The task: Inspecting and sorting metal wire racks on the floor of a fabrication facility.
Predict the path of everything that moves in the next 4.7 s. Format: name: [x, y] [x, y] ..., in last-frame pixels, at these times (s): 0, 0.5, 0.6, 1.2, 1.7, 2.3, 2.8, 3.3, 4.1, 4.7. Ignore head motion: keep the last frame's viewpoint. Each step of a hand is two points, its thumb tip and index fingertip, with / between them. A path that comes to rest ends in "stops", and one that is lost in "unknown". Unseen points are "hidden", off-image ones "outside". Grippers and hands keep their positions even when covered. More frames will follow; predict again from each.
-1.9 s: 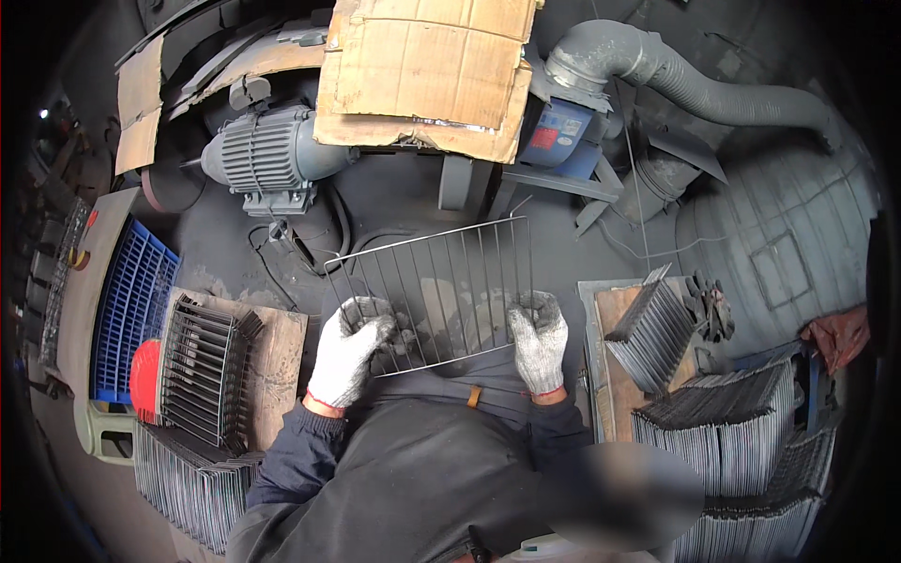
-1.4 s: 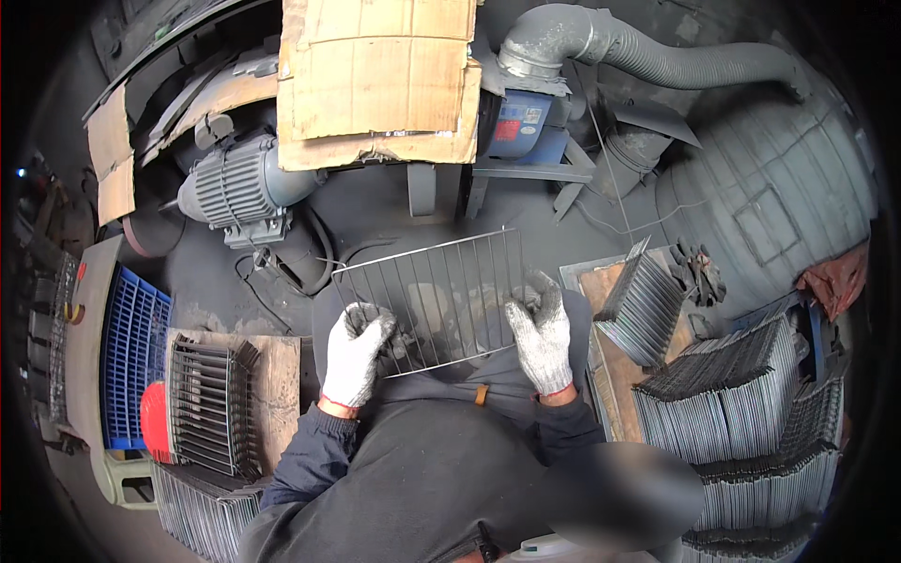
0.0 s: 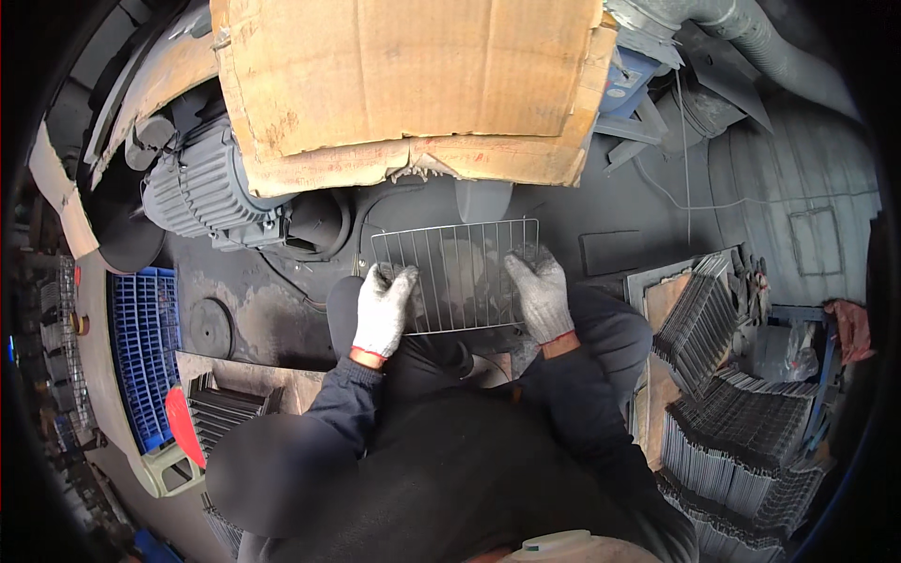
metal wire rack: [459, 276] [460, 281] [459, 281] [492, 283] [482, 282] [514, 283] [486, 282] [430, 290] [495, 278] [491, 316]
left hand: [415, 273]/[412, 272] [417, 270]/[411, 273] [419, 271]/[414, 275] [448, 275]/[445, 271] [436, 271]/[437, 268] [466, 270]/[462, 264] [435, 269]/[431, 261] [378, 279]/[385, 273] [436, 271]/[447, 275] [430, 319]/[414, 317]
right hand: [512, 260]/[513, 252] [511, 260]/[510, 252] [515, 261]/[515, 253] [549, 267]/[546, 258] [540, 265]/[537, 258] [573, 264]/[567, 254] [543, 265]/[539, 252] [491, 260]/[483, 254] [568, 260]/[557, 241] [564, 319]/[570, 298]

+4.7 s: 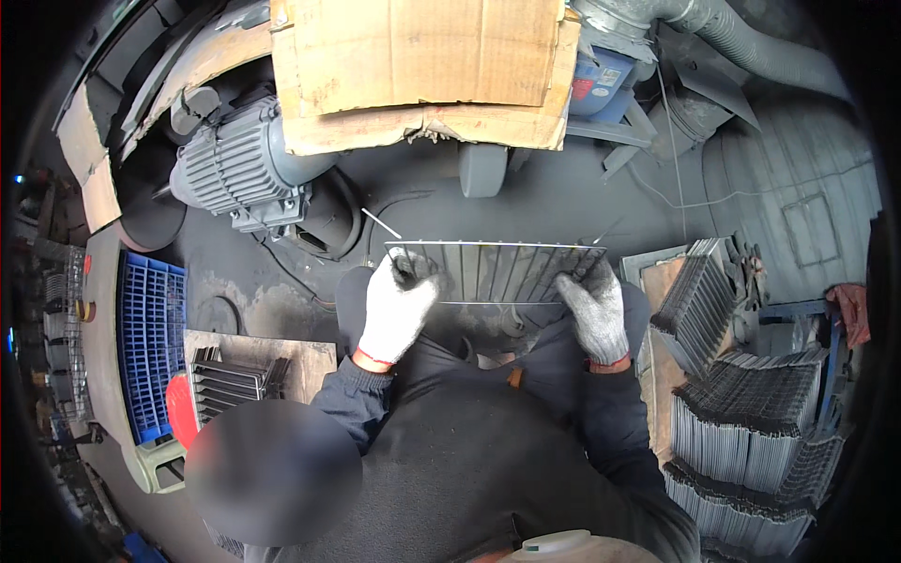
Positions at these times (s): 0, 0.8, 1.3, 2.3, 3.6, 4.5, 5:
metal wire rack: [496, 273] [495, 250] [522, 253] [537, 229] [526, 256] [452, 258] [446, 262]
left hand: [439, 276]/[424, 274] [453, 242]/[447, 239] [484, 239]/[476, 233] [445, 259]/[372, 217] [483, 237]/[474, 233] [405, 239]/[402, 235] [404, 240]/[402, 238]
right hand: [564, 278]/[568, 258] [548, 224]/[546, 220] [572, 230]/[571, 224] [577, 269]/[580, 250] [572, 244]/[572, 235] [496, 243]/[496, 233] [497, 243]/[494, 234]

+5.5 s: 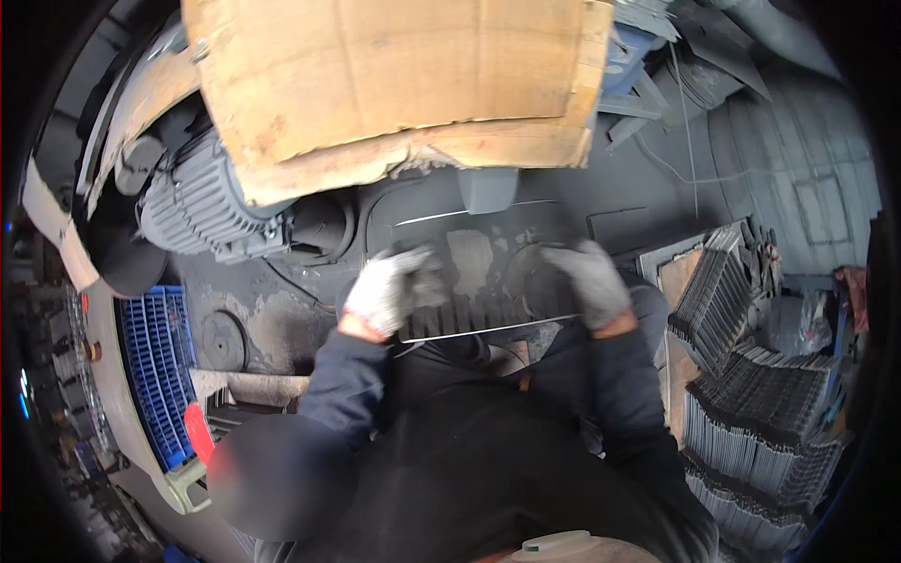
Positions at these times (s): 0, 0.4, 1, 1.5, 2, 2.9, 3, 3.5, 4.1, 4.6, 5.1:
metal wire rack: [481, 274] [541, 274] [405, 322] [460, 330] [529, 266] [451, 271] [452, 270] [447, 273] [748, 281] [732, 307] [731, 310]
left hand: [426, 254]/[435, 251] [495, 243]/[499, 240] [351, 334]/[342, 318] [394, 334]/[379, 322] [478, 260]/[470, 255] [403, 269]/[400, 252] [402, 269]/[400, 252] [401, 272]/[398, 256] [538, 300]/[534, 273] [463, 353]/[457, 335] [209, 407]/[199, 392]
right hand: [548, 255]/[537, 247] [613, 261]/[605, 250] [467, 308]/[458, 295] [525, 316]/[527, 289] [576, 246]/[579, 235] [497, 239]/[498, 228] [497, 240]/[498, 229] [494, 238]/[494, 233] [769, 340]/[777, 332] [731, 343]/[740, 319] [703, 341]/[720, 326]

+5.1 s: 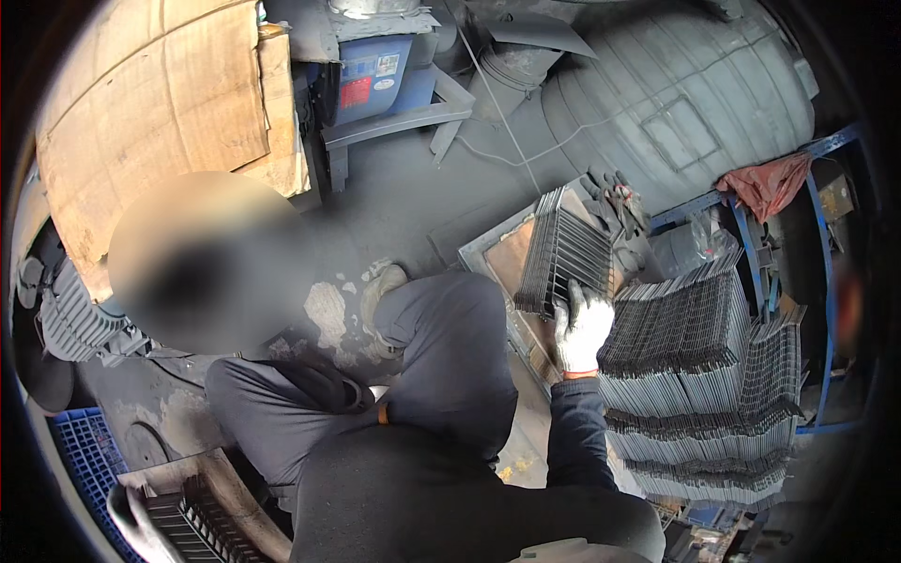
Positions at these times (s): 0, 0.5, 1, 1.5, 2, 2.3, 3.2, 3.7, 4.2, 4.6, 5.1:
metal wire rack: [183, 532] [175, 534] [186, 552] [193, 498] [286, 347] [333, 308] [271, 334] [270, 337] [272, 337] [320, 314] [361, 298]
left hand: [126, 499]/[118, 490] [149, 544]/[161, 554] [151, 562]/[145, 558] [152, 503]/[134, 479] [221, 366]/[181, 351] [274, 312]/[273, 301] [228, 333]/[229, 332] [221, 336]/[224, 336] [226, 339]/[228, 335] [257, 315]/[260, 314] [287, 292]/[291, 289]
right hand: [560, 301]/[570, 278] [545, 313]/[564, 285] [580, 310]/[600, 290] [278, 415]/[282, 320] [328, 299]/[322, 295] [374, 263]/[370, 260] [306, 287]/[306, 288] [307, 292]/[302, 283] [303, 286]/[302, 283] [356, 283]/[349, 272] [396, 271]/[392, 257]

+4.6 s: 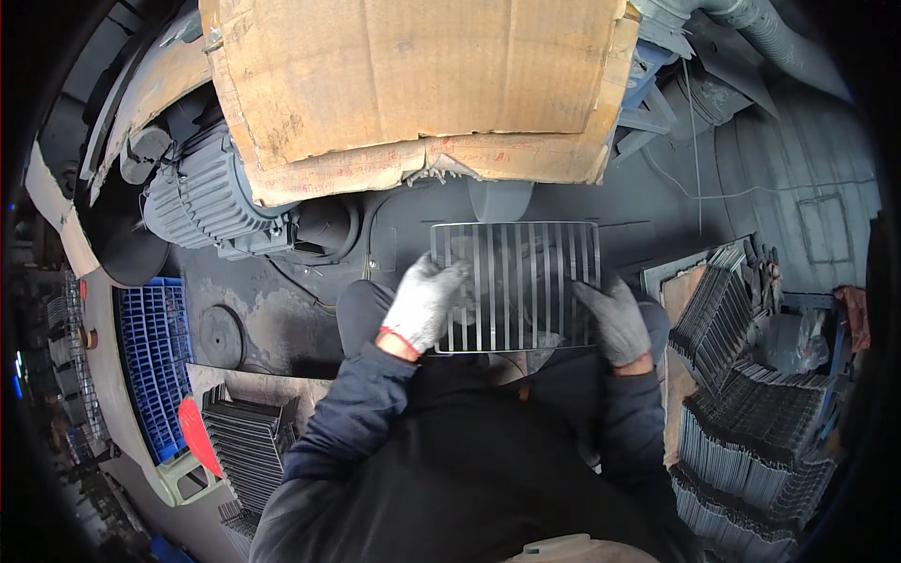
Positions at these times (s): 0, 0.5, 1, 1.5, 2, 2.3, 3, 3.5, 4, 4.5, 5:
metal wire rack: [517, 286] [560, 286] [467, 297] [502, 328] [493, 331] [497, 329] [495, 271] [510, 272] [477, 300] [474, 341] [504, 284]
left hand: [460, 265]/[459, 264] [504, 257]/[506, 254] [407, 285]/[411, 280] [447, 335]/[436, 324] [429, 345]/[416, 335] [437, 333]/[424, 328] [450, 255]/[441, 256] [458, 256]/[447, 250] [423, 295]/[413, 290] [472, 324]/[444, 310] [449, 326]/[425, 293]
right hand: [577, 279]/[569, 262] [614, 283]/[610, 265] [527, 288]/[522, 272] [563, 333]/[565, 313] [551, 330]/[558, 305] [554, 319]/[560, 299] [547, 252]/[546, 248] [554, 253]/[552, 248] [527, 291]/[529, 276] [539, 317]/[571, 282] [566, 325]/[568, 297]

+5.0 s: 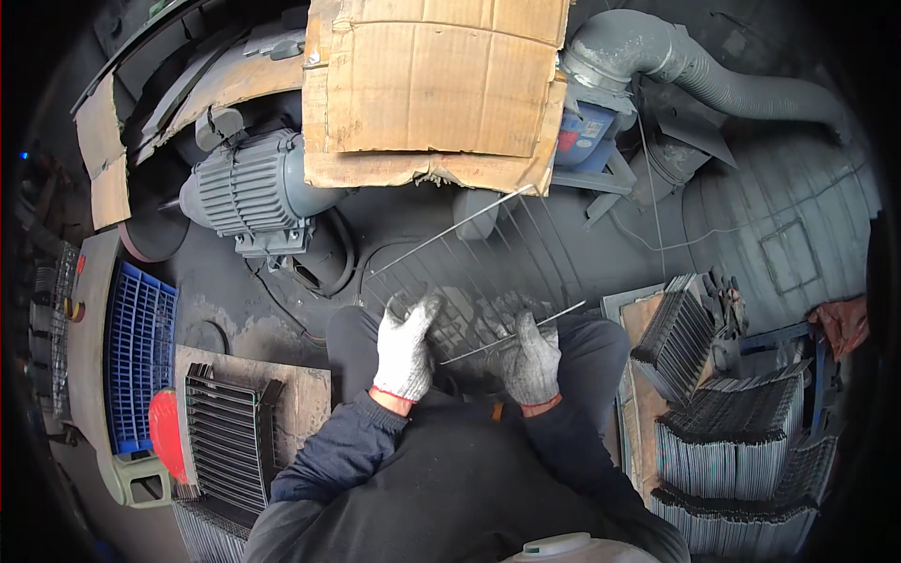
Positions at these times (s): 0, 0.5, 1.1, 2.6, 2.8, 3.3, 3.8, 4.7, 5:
metal wire rack: [476, 279] [507, 297] [483, 293] [436, 300] [463, 296] [502, 298] [501, 297] [407, 293] [418, 319]
left hand: [431, 306]/[413, 288] [469, 280]/[459, 276] [443, 275]/[438, 273] [401, 286]/[400, 282] [425, 282]/[422, 277] [461, 287]/[455, 285] [457, 270]/[457, 271] [344, 281]/[355, 276] [366, 328]/[364, 317]
right hand: [528, 314]/[529, 294] [557, 285]/[553, 282] [530, 278]/[525, 275] [485, 282]/[481, 279] [512, 281]/[510, 273] [551, 294]/[553, 281] [557, 292]/[551, 282] [459, 283]/[445, 278] [474, 309]/[465, 294]

